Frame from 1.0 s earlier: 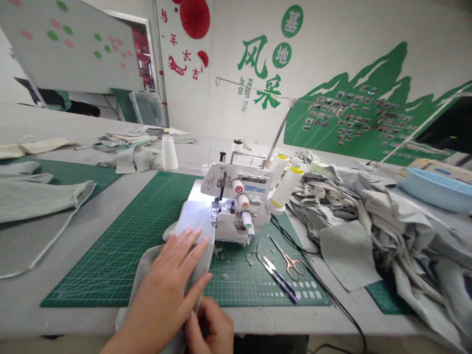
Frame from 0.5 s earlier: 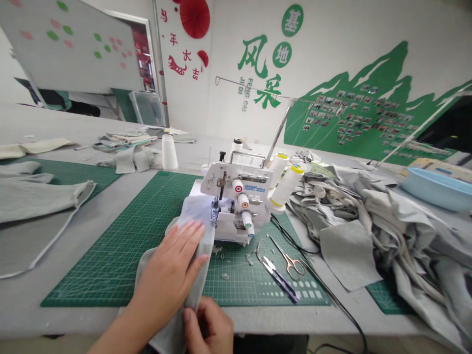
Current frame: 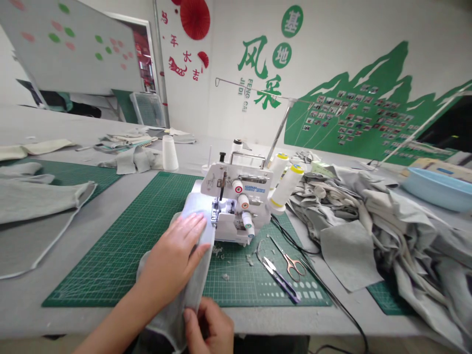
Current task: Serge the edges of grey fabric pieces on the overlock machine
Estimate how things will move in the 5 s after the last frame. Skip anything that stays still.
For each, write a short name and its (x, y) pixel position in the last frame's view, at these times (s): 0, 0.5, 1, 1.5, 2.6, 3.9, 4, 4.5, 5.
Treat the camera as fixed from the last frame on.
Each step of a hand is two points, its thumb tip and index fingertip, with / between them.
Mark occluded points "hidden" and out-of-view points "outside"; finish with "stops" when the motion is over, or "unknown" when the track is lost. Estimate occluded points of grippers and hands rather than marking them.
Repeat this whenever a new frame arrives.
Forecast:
grey fabric piece: (187, 267) (186, 268) (187, 264) (193, 252) (188, 228) (187, 223) (187, 223) (187, 219) (186, 215)
left hand: (208, 243)/(208, 220) (206, 228)/(210, 211) (204, 226)/(210, 209) (204, 234)/(209, 212) (199, 270)/(208, 239) (201, 282)/(212, 255) (200, 280)/(212, 252) (196, 272)/(210, 249) (195, 260)/(210, 240)
right hand: (189, 309)/(182, 316) (187, 309)/(180, 317) (186, 309)/(183, 323) (191, 306)/(183, 321) (196, 281)/(188, 303) (202, 258)/(194, 271) (202, 257)/(194, 270) (203, 249)/(196, 268) (204, 258)/(192, 272)

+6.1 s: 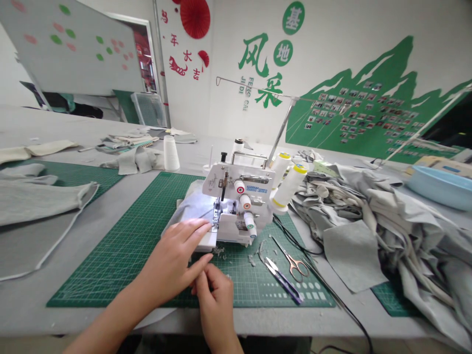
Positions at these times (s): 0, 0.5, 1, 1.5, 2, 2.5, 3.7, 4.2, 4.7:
grey fabric piece: (190, 210) (191, 209) (191, 206) (188, 218) (192, 221) (192, 220) (192, 252) (196, 256) (196, 253)
left hand: (207, 251)/(214, 227) (208, 251)/(215, 225) (211, 248)/(214, 227) (207, 160)/(218, 177) (223, 159)/(229, 168) (207, 187)/(206, 190) (214, 247)/(218, 226) (213, 255)/(216, 229) (204, 246)/(213, 223)
right hand: (199, 268)/(191, 290) (198, 270)/(188, 282) (165, 286)/(167, 251) (160, 285)/(168, 242) (161, 288)/(169, 243) (163, 286)/(170, 243) (204, 282)/(189, 281) (217, 284)/(208, 285) (211, 266)/(204, 240)

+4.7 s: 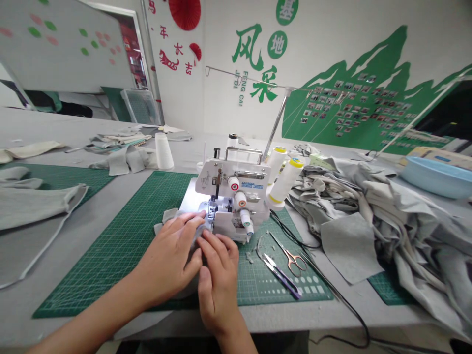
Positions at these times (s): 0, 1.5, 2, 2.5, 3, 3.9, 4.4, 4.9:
grey fabric piece: (189, 256) (183, 257) (185, 253) (184, 260) (184, 259) (186, 249) (188, 241) (187, 226)
left hand: (198, 247)/(207, 222) (194, 223)/(199, 219) (194, 250)/(204, 238) (194, 252)/(204, 237) (197, 257)/(205, 234) (189, 248)/(195, 225) (186, 237)/(194, 218) (186, 252)/(198, 243)
right hand: (205, 269)/(197, 241) (199, 268)/(198, 242) (198, 265)/(196, 263) (198, 266)/(197, 286) (199, 265)/(197, 287) (197, 263)/(199, 287) (195, 264)/(194, 288) (199, 264)/(193, 293)

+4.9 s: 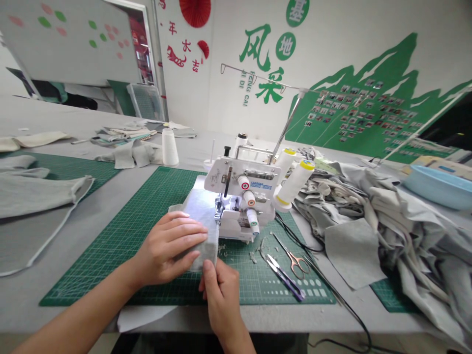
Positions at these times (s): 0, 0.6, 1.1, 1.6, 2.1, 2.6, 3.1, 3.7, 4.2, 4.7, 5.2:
grey fabric piece: (196, 222) (197, 217) (197, 211) (197, 211) (196, 210) (196, 208) (195, 206) (196, 203) (191, 211) (192, 213) (190, 218)
left hand: (195, 248)/(208, 240) (199, 261)/(215, 249) (200, 253)/(215, 241) (199, 254)/(214, 241) (202, 250)/(215, 232) (207, 247)/(215, 224) (212, 244)/(215, 218) (204, 224)/(214, 217) (217, 150)/(232, 171) (232, 150)/(236, 164) (208, 213)/(214, 211)
right hand: (207, 261)/(200, 289) (211, 255)/(200, 280) (216, 264)/(218, 247) (206, 264)/(213, 236) (210, 264)/(218, 240) (211, 264)/(218, 241) (212, 263)/(218, 244) (164, 283)/(160, 245) (162, 285)/(169, 239) (165, 283)/(170, 241) (168, 283)/(172, 242)

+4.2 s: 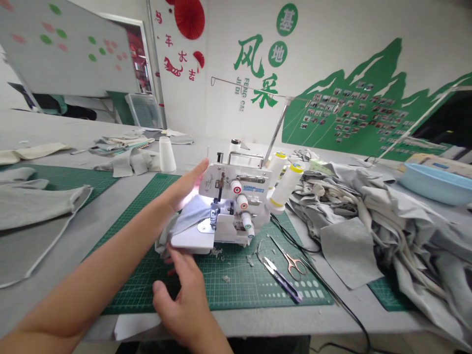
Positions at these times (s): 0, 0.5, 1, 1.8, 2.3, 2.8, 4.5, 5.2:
grey fabric piece: (186, 216) (186, 218) (185, 222) (176, 267) (184, 269) (186, 270) (181, 273) (180, 279)
left hand: (208, 157)/(224, 175) (222, 156)/(228, 169) (201, 218)/(208, 216) (196, 240)/(210, 233) (200, 246)/(213, 233) (202, 248)/(214, 231) (202, 171)/(214, 169) (197, 243)/(207, 230)
right hand: (157, 289)/(164, 244) (160, 287)/(165, 246) (163, 287)/(167, 246) (190, 275)/(190, 273) (210, 275)/(197, 277) (201, 273)/(201, 282) (201, 264)/(203, 238) (205, 262)/(203, 266)

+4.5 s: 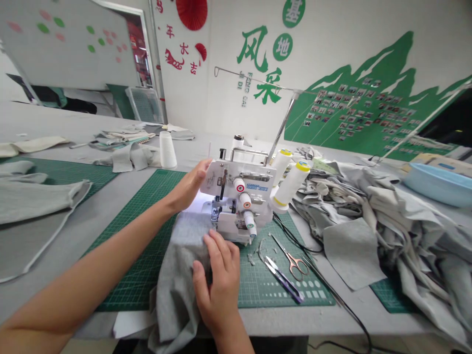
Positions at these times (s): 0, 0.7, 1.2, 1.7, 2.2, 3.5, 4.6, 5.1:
grey fabric piece: (181, 273) (180, 280) (181, 279) (180, 278) (182, 272) (187, 260) (188, 251) (189, 249)
left hand: (204, 168)/(217, 165) (198, 243)/(208, 230) (199, 243)/(210, 229) (200, 250)/(212, 226) (196, 256)/(211, 236) (195, 267)/(210, 244) (195, 267)/(208, 246) (198, 265)/(212, 237)
right hand: (202, 264)/(205, 238) (206, 262)/(204, 266) (202, 264)/(196, 268) (203, 263)/(196, 268) (202, 263)/(195, 268) (200, 264)/(193, 271) (200, 264)/(194, 275) (199, 265)/(196, 281)

